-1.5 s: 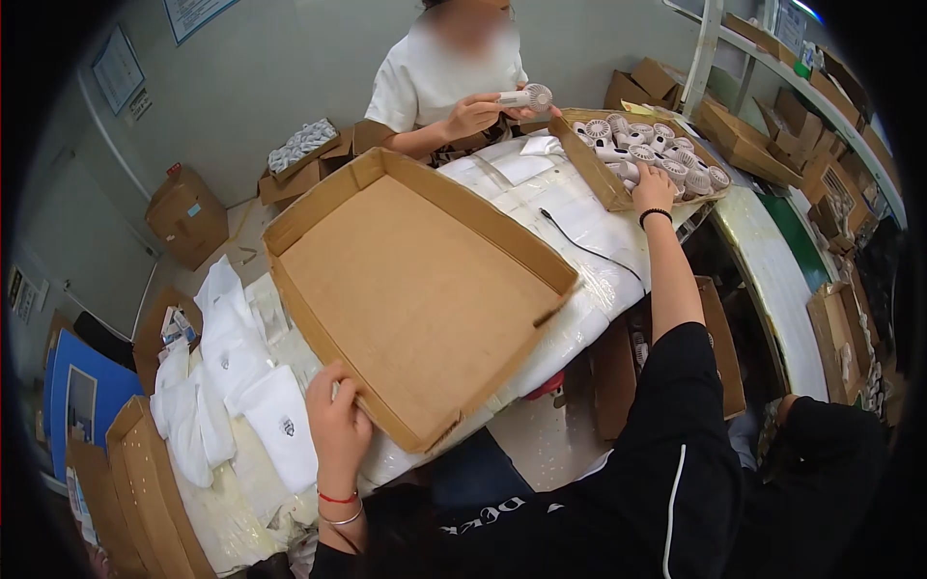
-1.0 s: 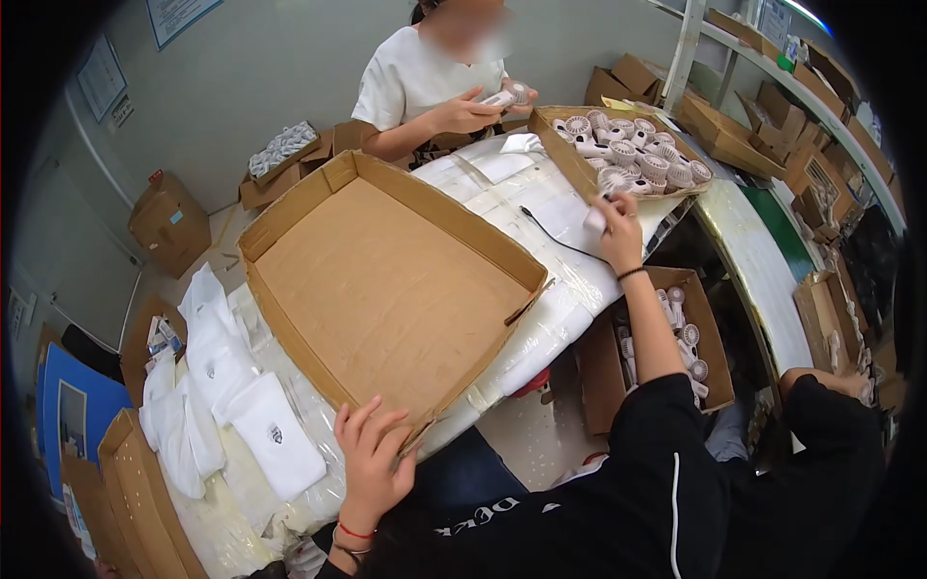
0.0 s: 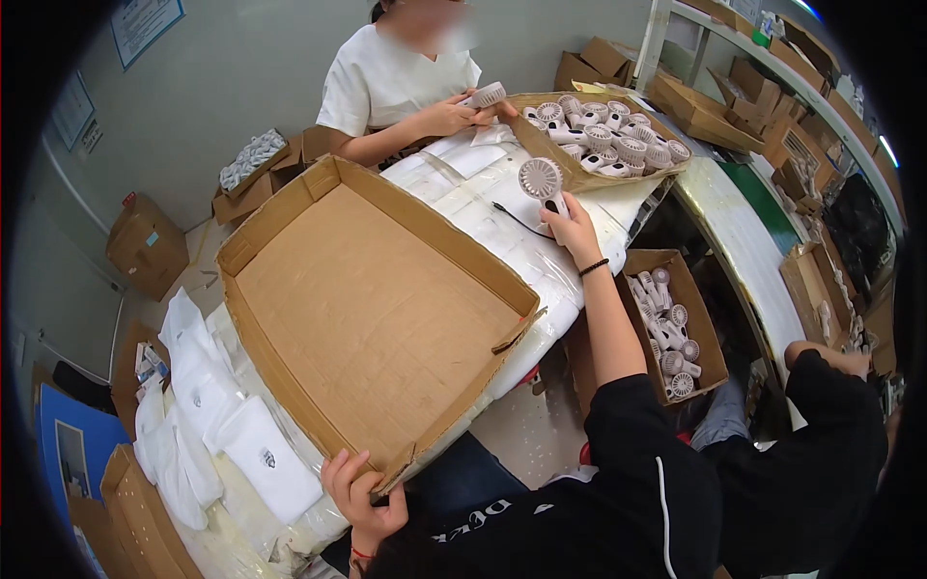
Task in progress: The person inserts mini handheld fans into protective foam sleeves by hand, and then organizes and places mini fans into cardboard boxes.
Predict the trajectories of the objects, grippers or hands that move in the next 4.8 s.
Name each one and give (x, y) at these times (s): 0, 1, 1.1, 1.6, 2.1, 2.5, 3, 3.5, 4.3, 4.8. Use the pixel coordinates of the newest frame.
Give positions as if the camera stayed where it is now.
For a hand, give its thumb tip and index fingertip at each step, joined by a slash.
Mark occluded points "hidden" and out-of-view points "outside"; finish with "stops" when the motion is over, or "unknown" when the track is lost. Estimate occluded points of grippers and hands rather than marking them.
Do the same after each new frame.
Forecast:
pale pink mini fan: hidden hidden hidden (578, 134) (569, 151) (597, 174) (590, 171) (591, 169) (545, 162) (545, 162)
pale pink mini fan: hidden hidden hidden hidden hidden hidden hidden hidden (606, 162) (606, 141)
right hand: (539, 213)/(542, 200) (597, 156)/(610, 153) (595, 155)/(609, 153) (581, 145)/(571, 125) (595, 161)/(609, 149) (597, 180)/(614, 171) (602, 174)/(602, 166) (603, 175)/(596, 165) (599, 163)/(594, 154) (597, 146)/(609, 132)

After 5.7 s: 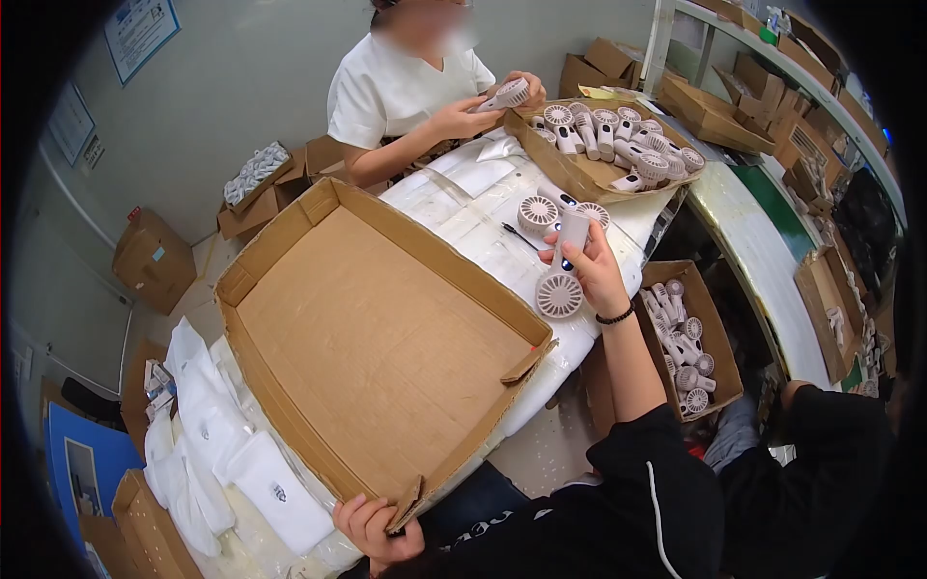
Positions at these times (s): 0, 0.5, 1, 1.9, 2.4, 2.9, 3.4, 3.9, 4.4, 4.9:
pale pink mini fan: (565, 268) (509, 273) stops
pale pink mini fan: (639, 175) (639, 175) (615, 160) (632, 245) (583, 221) (493, 237) stops
pale pink mini fan: hidden hidden hidden (637, 164) (637, 164) (637, 164) (636, 164) (645, 204) (637, 232) (622, 239)
right hand: (566, 242)/(567, 220) (565, 184)/(562, 167) (605, 166)/(614, 156) (641, 224)/(649, 215) (583, 197)/(572, 177) (539, 149)/(534, 145) (637, 180)/(658, 166) (629, 199)/(663, 188) (617, 251)/(625, 235) (609, 255)/(624, 244)

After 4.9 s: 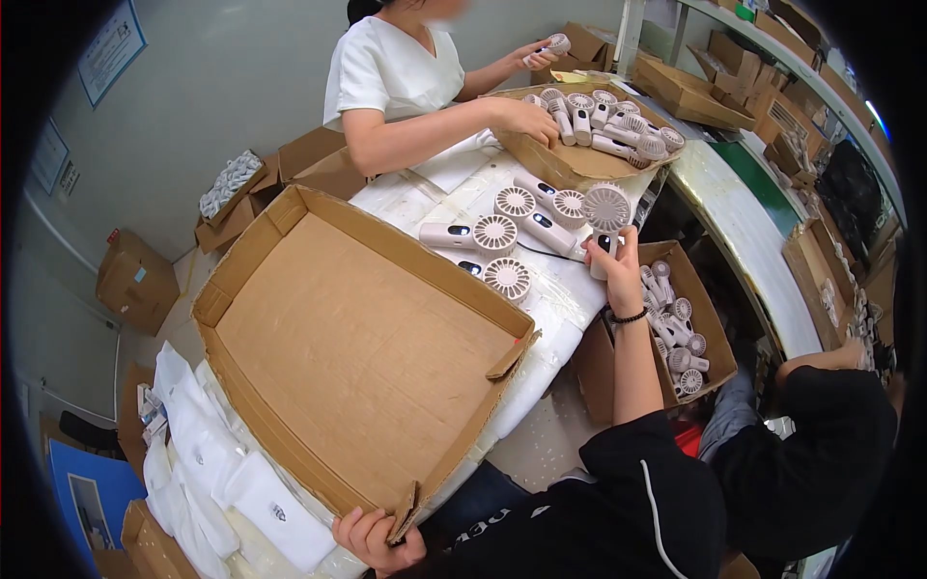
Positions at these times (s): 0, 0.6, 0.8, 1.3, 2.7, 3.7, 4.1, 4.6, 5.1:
pale pink mini fan: (604, 227) (588, 189) (577, 170) (540, 178) stops
pale pink mini fan: hidden hidden hidden hidden (614, 231) (573, 202) (433, 202) stops
left hand: (404, 525)/(390, 523) (402, 524)/(390, 524) (402, 524)/(390, 524) (402, 521)/(390, 523) (403, 522)/(391, 521) (405, 522)/(391, 520) (402, 521)/(388, 520) (421, 535)/(381, 524) (423, 532)/(384, 519)
right hand: (591, 243)/(607, 231) (580, 206)/(589, 198) (572, 186)/(578, 182) (610, 152)/(611, 147) (617, 212)/(623, 195) (582, 163)/(572, 155) (544, 156)/(547, 135) (615, 161)/(615, 137) (614, 117)/(631, 115)

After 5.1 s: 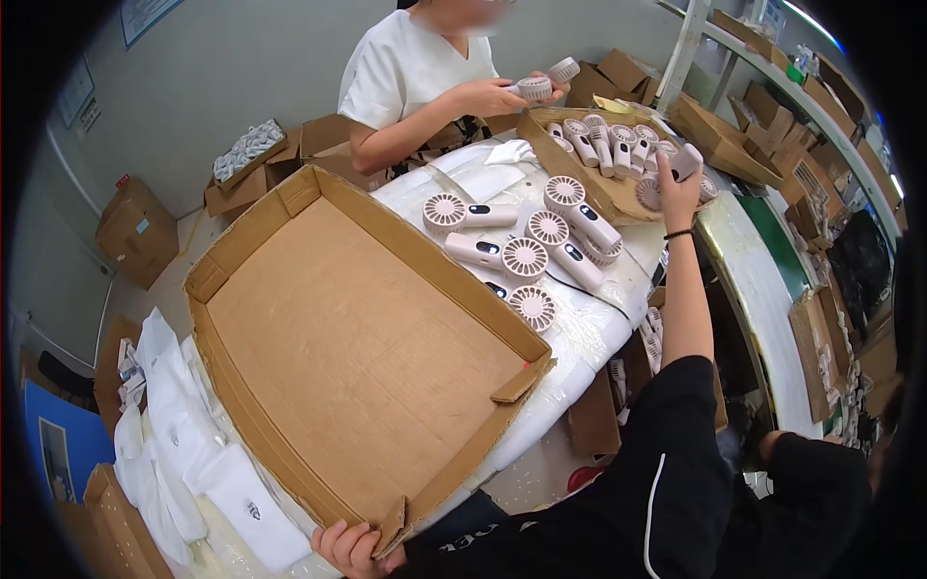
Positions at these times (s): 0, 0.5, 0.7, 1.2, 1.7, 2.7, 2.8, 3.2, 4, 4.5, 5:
large shallow cardboard tray: (358, 350) (357, 356) (357, 356) (356, 356) (354, 349) (350, 365) (349, 366) (351, 363) (353, 355) (345, 356) (336, 369)
pale pink mini fan: (669, 177) (641, 215) (628, 221) (514, 202) stops
pale pink mini fan: hidden hidden hidden hidden (621, 154) (651, 157) (645, 159) (583, 217) (545, 232) (542, 230) (538, 230)
left hand: (407, 555)/(367, 536) (389, 539)/(376, 538) unknown
right hand: (661, 159)/(677, 160) (654, 181)/(650, 161) (632, 177)/(632, 162) (572, 144)/(587, 129) (602, 163)/(611, 149) (653, 174)/(656, 172) (648, 177)/(649, 174) (607, 229)/(599, 216) (620, 169)/(622, 169) (556, 262)/(561, 235) (558, 262)/(556, 239)

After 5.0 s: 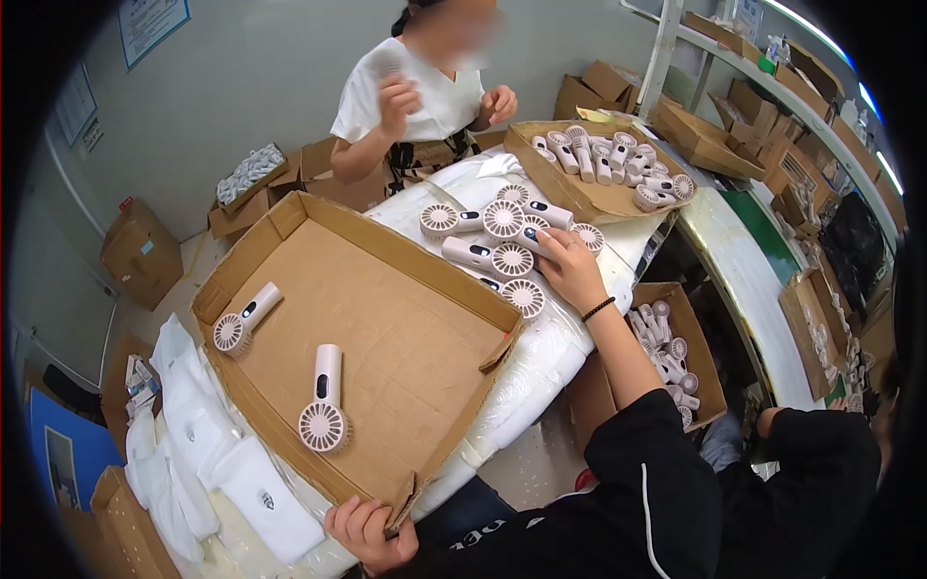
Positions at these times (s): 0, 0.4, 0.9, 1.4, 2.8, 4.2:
pale pink mini fan: (390, 75) (390, 75) (390, 75) (390, 75) (390, 75) (314, 362)
pale pink mini fan: (324, 401) (324, 401) (338, 414) outside outside hidden
white foam sleeve: (265, 498) (265, 498) (265, 498) (262, 507) (258, 568) hidden
left hand: (398, 516)/(386, 512) (394, 516)/(380, 524) (373, 554)/(361, 545) (283, 555)/(273, 550) outside outside/(264, 574)
right hand: (544, 259)/(540, 237) (563, 259)/(570, 239) (376, 397)/(338, 386) outside/(334, 556) (343, 571)/(331, 534) (346, 322)/(314, 308)

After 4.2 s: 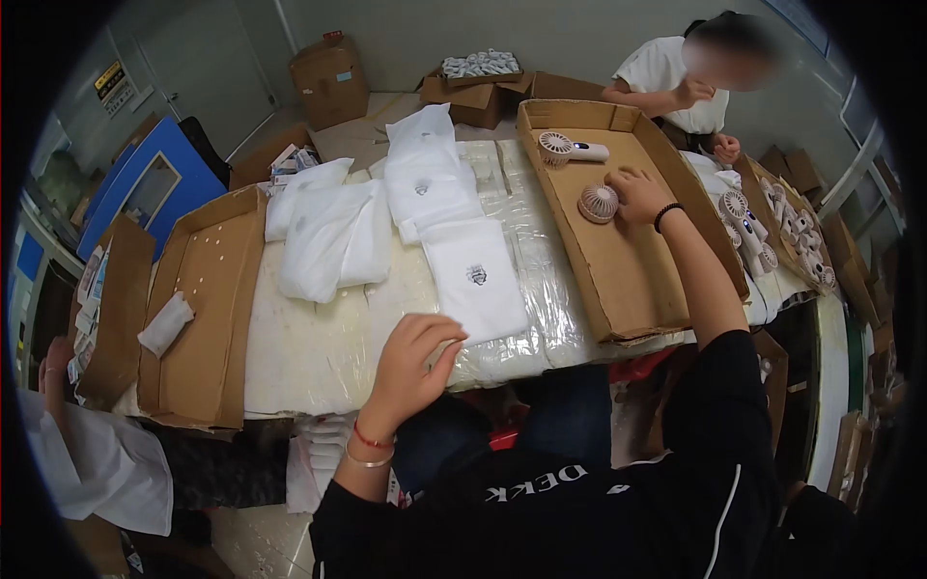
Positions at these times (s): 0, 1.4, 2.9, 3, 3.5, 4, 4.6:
pale pink mini fan: (611, 197) (546, 377) (172, 318) (172, 318) (172, 318) (172, 318) hidden
pale pink mini fan: (571, 148) (571, 148) (570, 153) (567, 159) (670, 216) (520, 405) (542, 355)
white foam sleeve: (475, 278) (500, 319) (172, 318) (172, 318) (172, 318) (172, 318) hidden
white foam sleeve: hidden (480, 265) (480, 265) (480, 265) (481, 273) (495, 294) (498, 333)
left hand: (451, 343)/(452, 331) (521, 381)/(521, 375) (413, 348)/(410, 338) (413, 351)/(411, 343) (486, 330)/(478, 317) (496, 341)/(488, 335) (510, 372)/(505, 371)
right hand: (621, 195)/(606, 171) (557, 366)/(516, 361) (582, 163)/(575, 128) (575, 176)/(577, 150) (681, 235)/(647, 216) (539, 399)/(494, 363) (558, 352)/(522, 361)

